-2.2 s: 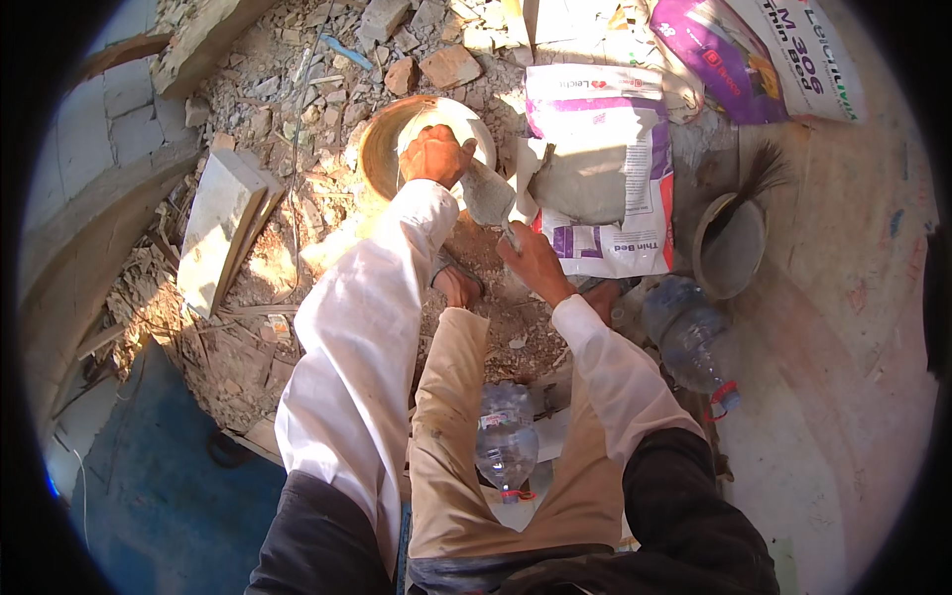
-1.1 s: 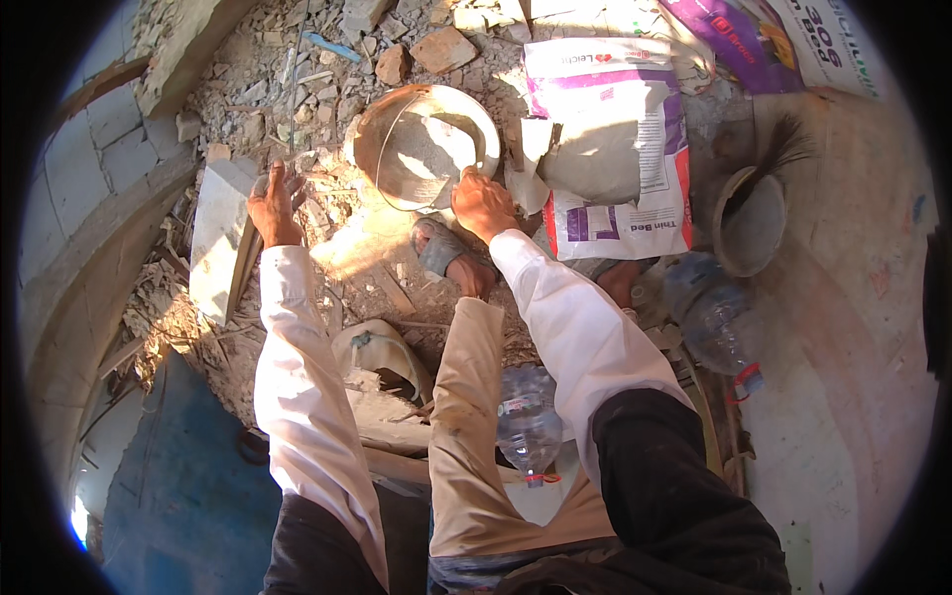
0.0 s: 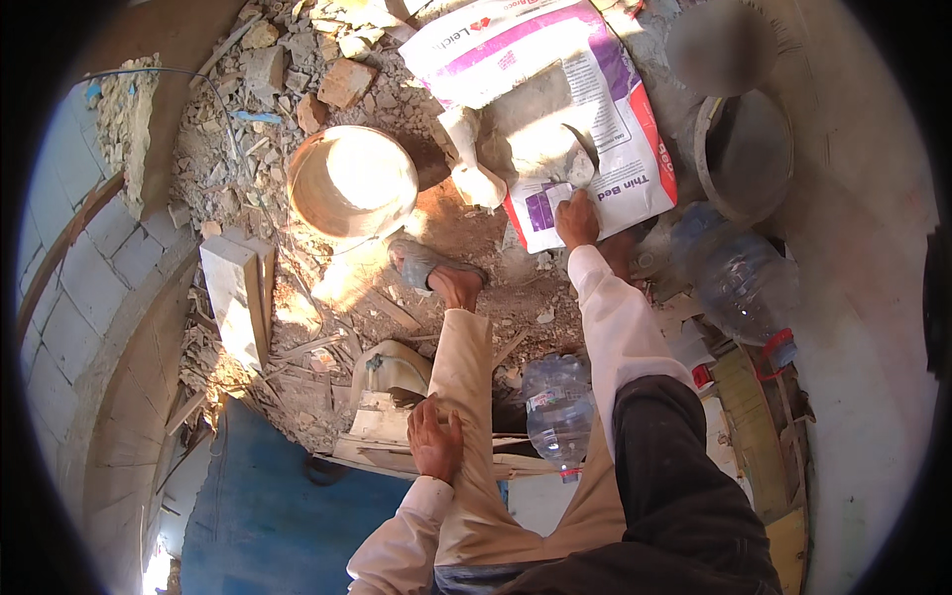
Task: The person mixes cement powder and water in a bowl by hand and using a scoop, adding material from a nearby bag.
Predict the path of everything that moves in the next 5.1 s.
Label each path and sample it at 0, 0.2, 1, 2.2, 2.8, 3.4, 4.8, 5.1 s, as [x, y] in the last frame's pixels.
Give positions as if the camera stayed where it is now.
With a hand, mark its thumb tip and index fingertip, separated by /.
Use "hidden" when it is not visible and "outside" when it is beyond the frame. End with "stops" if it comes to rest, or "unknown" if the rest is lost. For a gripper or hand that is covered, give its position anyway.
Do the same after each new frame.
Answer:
metal trowel with wooden handle: [573, 164] [568, 165] [506, 151] [386, 185] [468, 176] [573, 136] [529, 169] [445, 184]
right hand: [566, 202]/[573, 199] [571, 200]/[579, 199] [518, 187]/[516, 180] [395, 210]/[412, 201] [467, 230]/[477, 216] [553, 121]/[552, 126] [523, 211]/[528, 204] [458, 242]/[461, 231]

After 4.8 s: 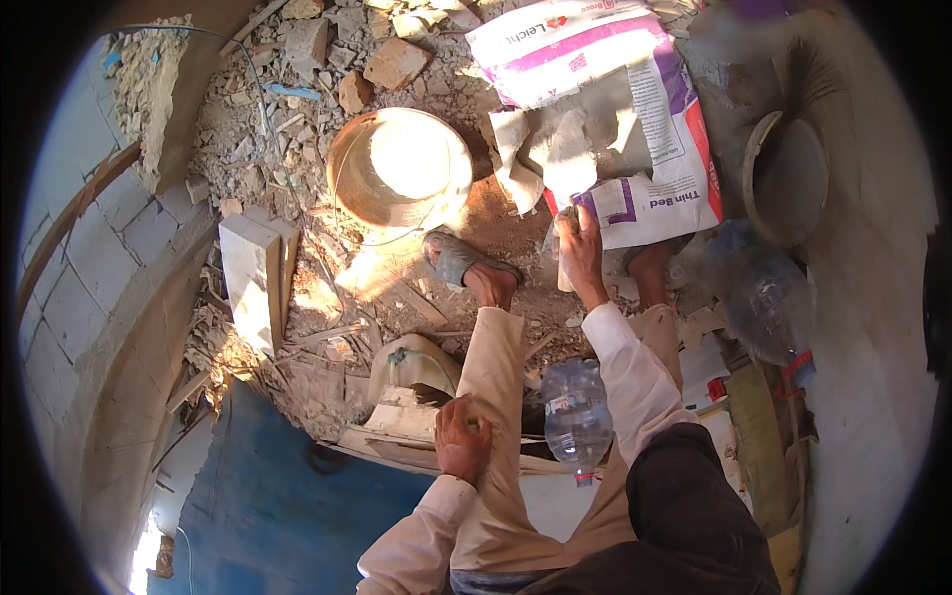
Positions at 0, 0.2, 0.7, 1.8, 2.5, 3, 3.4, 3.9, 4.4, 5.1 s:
metal trowel with wooden handle: [570, 176] [487, 185] [406, 175] [624, 255] [644, 253] [644, 243] [654, 238] [647, 228] [638, 200] [641, 173]
torn white and purple cement bag: [601, 125] [601, 125] [601, 125] [594, 131] [635, 145] [591, 136] [576, 143] [605, 147] [628, 165] [614, 161]
left hand: [482, 421]/[469, 399] [482, 421]/[468, 399] [482, 421]/[467, 399] [485, 46]/[457, 8] [547, 135]/[532, 135] [528, 58]/[506, 30] [579, 22]/outside [595, 45]/[597, 38] [601, 118]/[623, 109] [626, 160]/[633, 151]
right hand: [561, 218]/[565, 211] [497, 246]/[501, 235] [414, 213]/[430, 202] [613, 295]/[621, 286] [632, 284]/[636, 282] [632, 278]/[632, 279] [644, 276]/[646, 276] [640, 266]/[642, 265] [628, 233]/[626, 243] [630, 198]/[624, 206]

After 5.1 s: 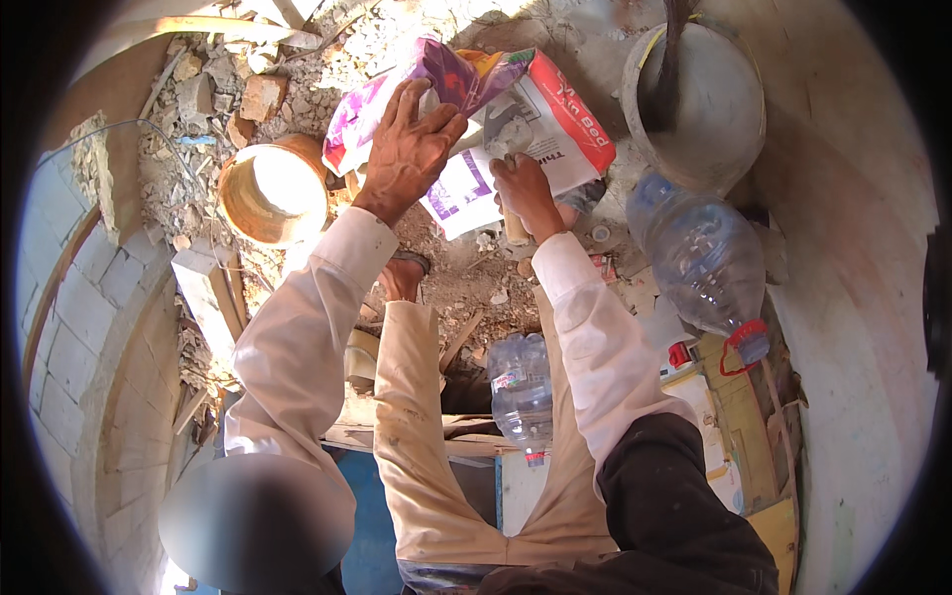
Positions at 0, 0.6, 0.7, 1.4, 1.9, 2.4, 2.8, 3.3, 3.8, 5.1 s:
metal trowel with wooden handle: [509, 137] [516, 172] [512, 167] [513, 169] [479, 128] [483, 124] [473, 156] [307, 200] [290, 193] [467, 124]
torn white and purple cement bag: [476, 131] [475, 135] [473, 130] [474, 112] [458, 97] stops
left hand: [449, 133]/[456, 120] [424, 143]/[436, 127] [424, 135]/[437, 119] [443, 35]/outside [353, 328]/[333, 296] [403, 416]/[384, 396] [400, 405]/[382, 385] [393, 401]/[376, 383] stops
right hand: [495, 167]/[498, 175] [502, 209]/[507, 211] [501, 207]/[506, 209] [492, 212]/[501, 207] [461, 149]/[470, 145] [479, 155]/[485, 158] [480, 204]/[487, 207] [332, 227]/[345, 206] [308, 214]/[318, 195] [447, 154]/[453, 152]

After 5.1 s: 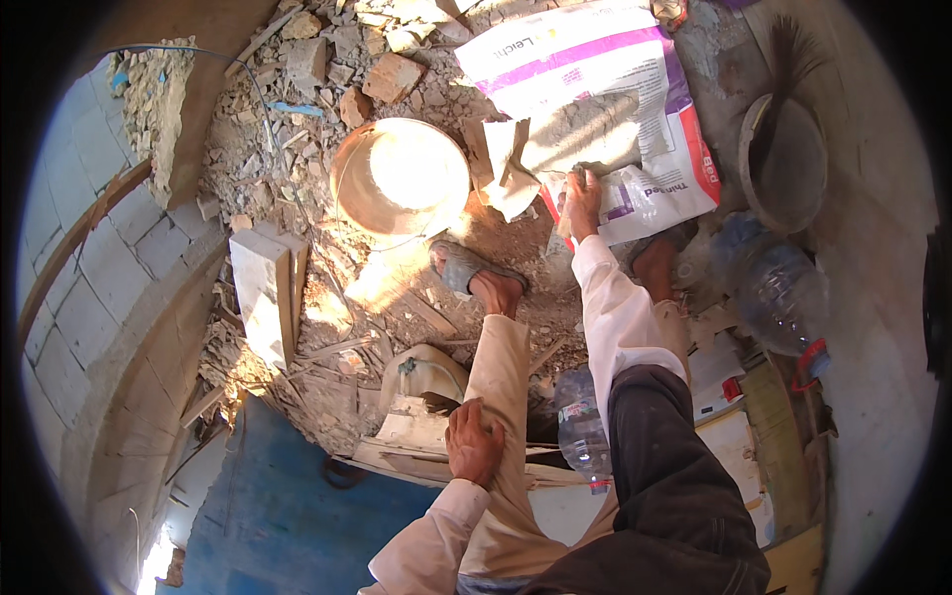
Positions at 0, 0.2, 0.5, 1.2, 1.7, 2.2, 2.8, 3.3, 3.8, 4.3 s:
metal trowel with wooden handle: [577, 153] [585, 156] [562, 177] [421, 180] [401, 189] [541, 180] [538, 143] [542, 177] [431, 180] [408, 189]
right hand: [557, 178]/[559, 178] [575, 194]/[574, 199] [559, 228]/[565, 222] [439, 215]/[453, 196] [426, 222]/[437, 206] [536, 227]/[547, 218] [525, 183]/[525, 172] [538, 228]/[549, 218] [432, 223]/[449, 209] [433, 224]/[441, 210]

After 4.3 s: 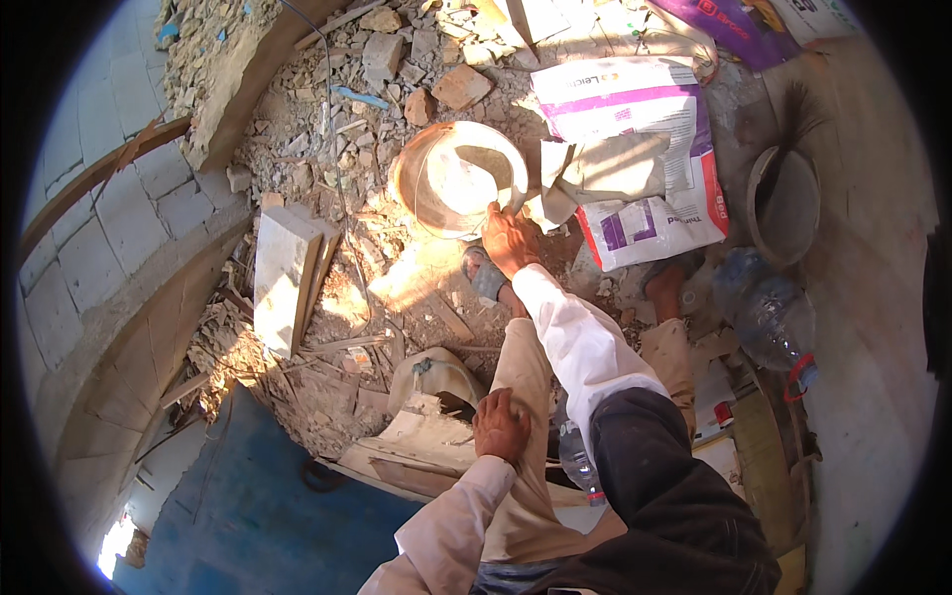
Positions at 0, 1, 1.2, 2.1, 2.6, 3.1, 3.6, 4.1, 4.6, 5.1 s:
metal trowel with wooden handle: [472, 189] [581, 167] [609, 182] [478, 191] [501, 185] [633, 195] [625, 162] [561, 206] [456, 187] [475, 216]
right hand: [490, 225]/[498, 214] [579, 189]/[588, 185] [599, 212]/[606, 210] [501, 218]/[507, 205] [525, 214]/[531, 203] [606, 209]/[612, 209] [582, 184]/[586, 179] [556, 250]/[572, 241] [459, 221]/[468, 216] [482, 252]/[481, 255]

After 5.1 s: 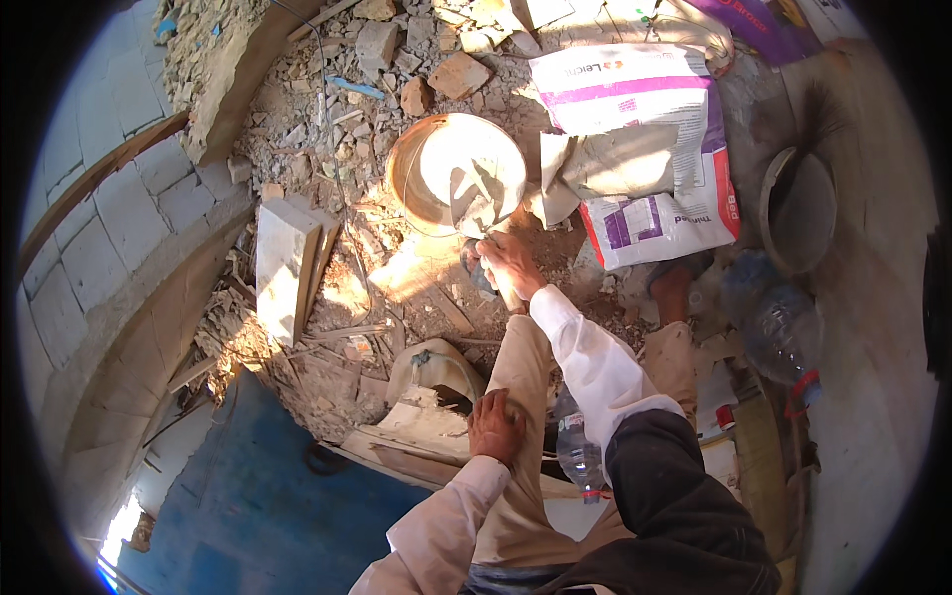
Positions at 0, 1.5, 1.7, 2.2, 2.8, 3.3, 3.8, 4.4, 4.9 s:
metal trowel with wooden handle: [474, 210] [620, 186] [599, 206] [499, 186] [487, 184] [627, 208] [662, 173] [618, 161] [621, 158]
left hand: [520, 416]/[506, 391] [516, 414]/[502, 391] [519, 413]/[506, 390] [537, 408]/[518, 384] [539, 408]/[517, 383] [533, 409]/[515, 385] [535, 415]/[520, 391] [522, 418]/[506, 397] [535, 412]/[516, 391]
right hand: [480, 247]/[480, 250] [608, 221]/[608, 225] [593, 244]/[596, 244] [530, 194]/[532, 180] [522, 190]/[521, 177] [626, 240]/[633, 236] [634, 174]/[634, 174] [602, 154]/[600, 156] [617, 158]/[613, 159]

